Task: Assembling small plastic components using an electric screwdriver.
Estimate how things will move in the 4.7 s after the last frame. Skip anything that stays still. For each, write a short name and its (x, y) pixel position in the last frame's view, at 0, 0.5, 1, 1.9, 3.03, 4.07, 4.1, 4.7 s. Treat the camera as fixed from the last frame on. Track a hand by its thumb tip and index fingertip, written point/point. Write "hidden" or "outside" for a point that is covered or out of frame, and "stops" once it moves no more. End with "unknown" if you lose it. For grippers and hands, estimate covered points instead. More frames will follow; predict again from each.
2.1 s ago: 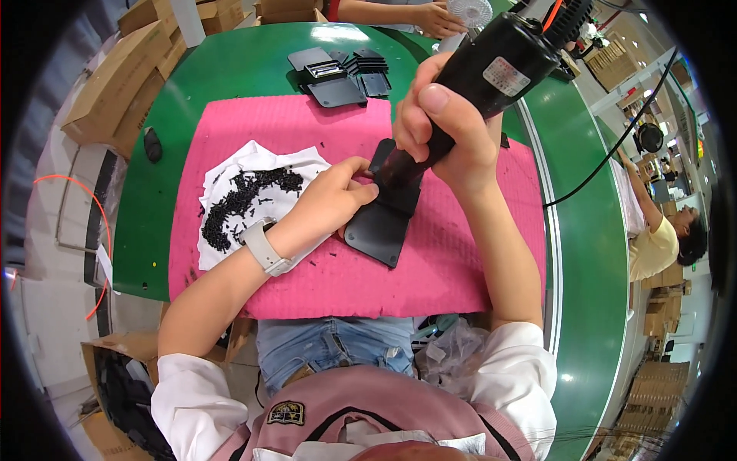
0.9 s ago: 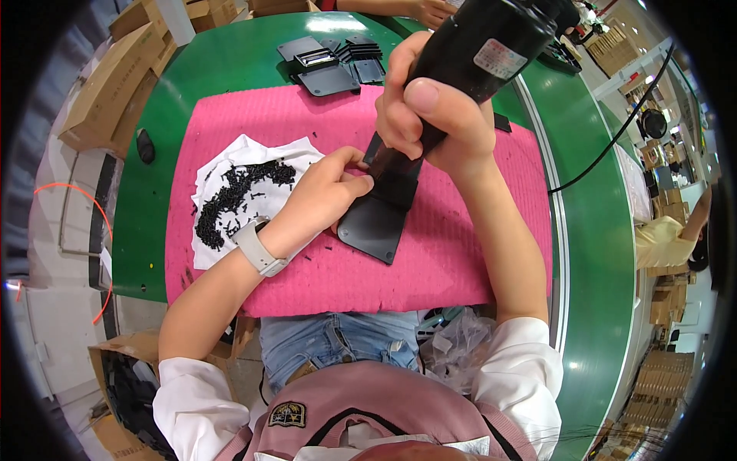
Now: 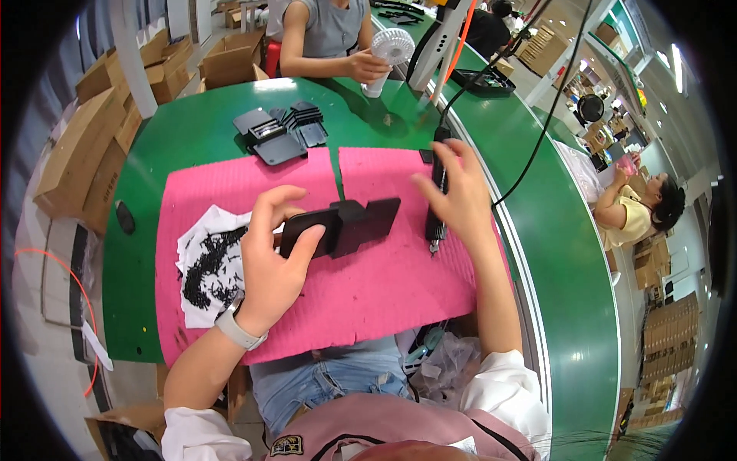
black hinged plastic assembly: (343, 227) (319, 206) (161, 292) outside hidden hidden hidden hidden
black hinged plastic assembly: (268, 136) (268, 136) hidden hidden (260, 135) (233, 185) (234, 185) (255, 214)
small black plastic cover plate: hidden hidden hidden hidden hidden (321, 132) (321, 132) (275, 208)
left hand: (319, 229)/(299, 194) (314, 214)/(317, 187) (136, 289)/(158, 279) outside (212, 168)/(210, 160) (220, 180)/(230, 173) (220, 180)/(231, 173) (246, 195)/(261, 190)
right hand: (418, 179)/(439, 146) (317, 223)/(324, 190) (389, 162)/(372, 159) (339, 191)/(346, 192) (269, 159)/(280, 127) (329, 147)/(338, 139) (330, 148)/(339, 139) (299, 221)/(286, 200)

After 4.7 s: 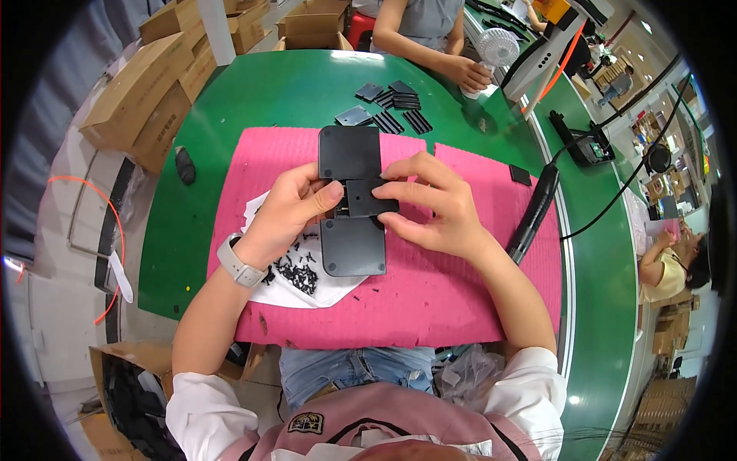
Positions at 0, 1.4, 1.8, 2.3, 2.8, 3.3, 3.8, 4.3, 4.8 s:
black electric screwdriver: (533, 214) (525, 213) (513, 150) (561, 156) (579, 181) (575, 194) (573, 208) (536, 164) (515, 156)
black hinged plastic assembly: (351, 201) (427, 243) stops
small black plastic cover plate: (371, 197) (431, 235) (431, 235) (431, 235) (431, 235) (431, 235) (431, 235) (434, 237) (434, 241)
left hand: (343, 178)/(355, 172) (284, 211)/(276, 209) (308, 186)/(305, 193) (405, 202)/(398, 200) (396, 210)/(395, 203) (402, 203)/(407, 208) (406, 207)/(411, 213) (413, 228)/(398, 206) (411, 231)/(402, 221)
right hand: (391, 216)/(385, 193) (517, 193)/(543, 193) (524, 123)/(498, 109) (588, 116)/(555, 100) (593, 161)/(557, 126) (618, 180)/(578, 126) (629, 219)/(566, 136) (512, 167)/(478, 136) (474, 183)/(456, 159)

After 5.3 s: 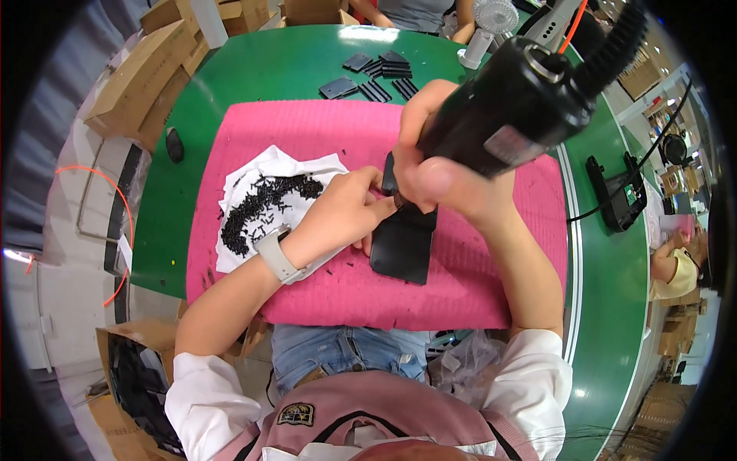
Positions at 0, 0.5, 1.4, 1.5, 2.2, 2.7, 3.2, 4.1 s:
black electric screwdriver: (484, 127) (506, 108) (583, 194) (578, 191) (564, 188) (535, 173) (531, 180) (618, 161)
left hand: (395, 206)/(383, 204) (346, 153)/(333, 152) (379, 187)/(387, 186) (366, 158)/(368, 160) (224, 127)/(226, 137) (179, 196)/(178, 187) (221, 224)/(213, 216) (392, 193)/(388, 193)
right hand: (449, 142)/(425, 114) (443, 172)/(436, 112) (689, 263)/(660, 148) (685, 258)/(649, 142) (643, 266)/(598, 131) (606, 248)/(557, 111) (593, 235)/(543, 125) (644, 155)/(597, 91)

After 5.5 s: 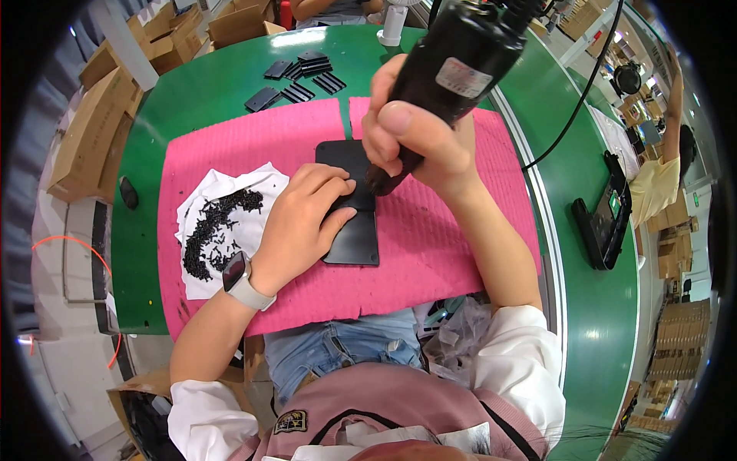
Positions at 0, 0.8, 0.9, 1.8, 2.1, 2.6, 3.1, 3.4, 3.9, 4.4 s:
black electric screwdriver: (435, 98) (441, 98) (454, 102) (466, 138) stops
black hinged plastic assembly: (349, 203) (346, 195) (349, 193) (295, 198) (167, 262) (173, 446) hidden hidden hidden hidden
black hinged plastic assembly: hidden hidden hidden hidden hidden hidden hidden (260, 90) (274, 81) (198, 164)
left hand: (349, 212)/(349, 189) (379, 233)/(354, 173) (381, 226)/(358, 163) (297, 174)/(298, 134) (144, 250)/(130, 216) (171, 456)/(170, 454) (174, 430)/(173, 427) (108, 365)/(103, 362) (219, 136)/(221, 128) (190, 150)/(195, 137)
right hand: (382, 109)/(374, 99) (382, 95)/(382, 78) (415, 91)/(417, 64) (354, 245)/(352, 215) (408, 145)/(399, 123) (365, 160)/(368, 141) (389, 152)/(384, 148) (370, 173)/(367, 169) (266, 100)/(292, 67) (229, 164)/(225, 124)

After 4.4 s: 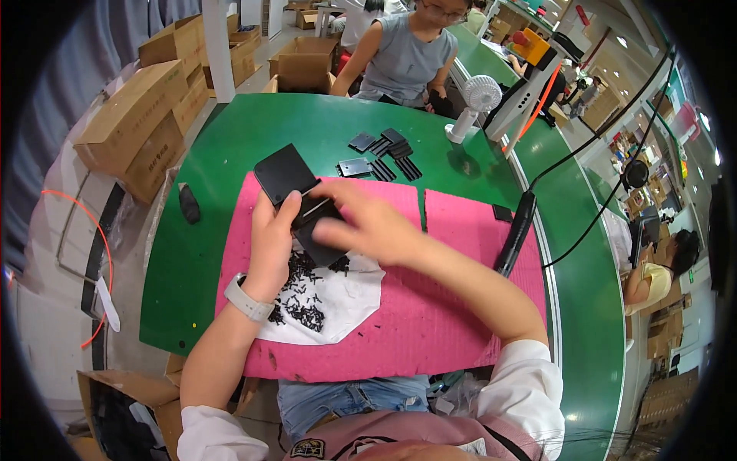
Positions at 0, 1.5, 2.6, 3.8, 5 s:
black electric screwdriver: (516, 234) (516, 234) (516, 234) (501, 160) (538, 198)
black hinged plastic assembly: (303, 205) (350, 238) (406, 271) (417, 275) (417, 275)
small black plastic cover plate: hidden (366, 221) (408, 267) (419, 271) (419, 271)
left hand: (297, 188)/(298, 177) (348, 215)/(354, 210) (302, 273)/(299, 258) (374, 216)/(375, 228) (391, 249)/(389, 245)
right hand: (330, 216)/(333, 177) (383, 235)/(379, 216) (426, 281)/(421, 267) (505, 137)/(484, 117) (535, 161)/(507, 149)

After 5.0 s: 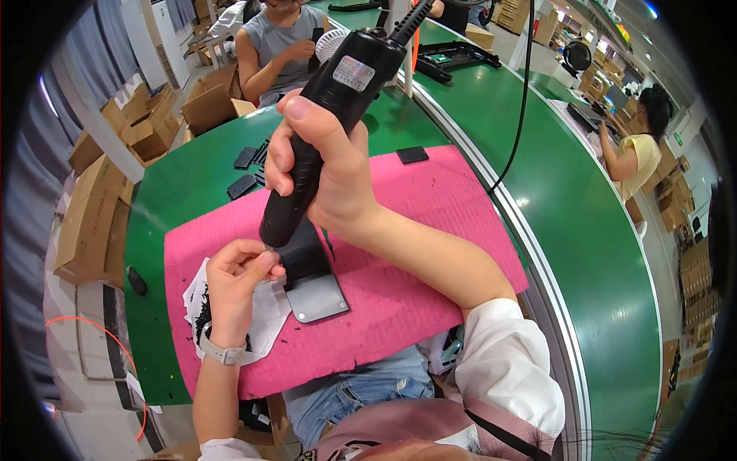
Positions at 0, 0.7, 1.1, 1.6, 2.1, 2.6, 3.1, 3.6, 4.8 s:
black electric screwdriver: (320, 136) (360, 154) (347, 169) (309, 183) (316, 180) (382, 164) (371, 174) (320, 179) (256, 195)
left hand: (269, 253)/(269, 250) (279, 255)/(277, 260) (290, 268)/(280, 271) (292, 267)/(285, 273) (285, 265)/(281, 273) (283, 260)/(285, 268) (287, 260)/(291, 262) (280, 251)/(273, 253) (296, 263)/(290, 263)
right hand: (293, 99)/(279, 105) (355, 113)/(315, 111) (335, 149)/(308, 143) (283, 200)/(286, 182) (273, 204)/(287, 198) (364, 134)/(335, 134) (374, 137)/(338, 137) (313, 154)/(285, 156) (235, 222)/(243, 206)

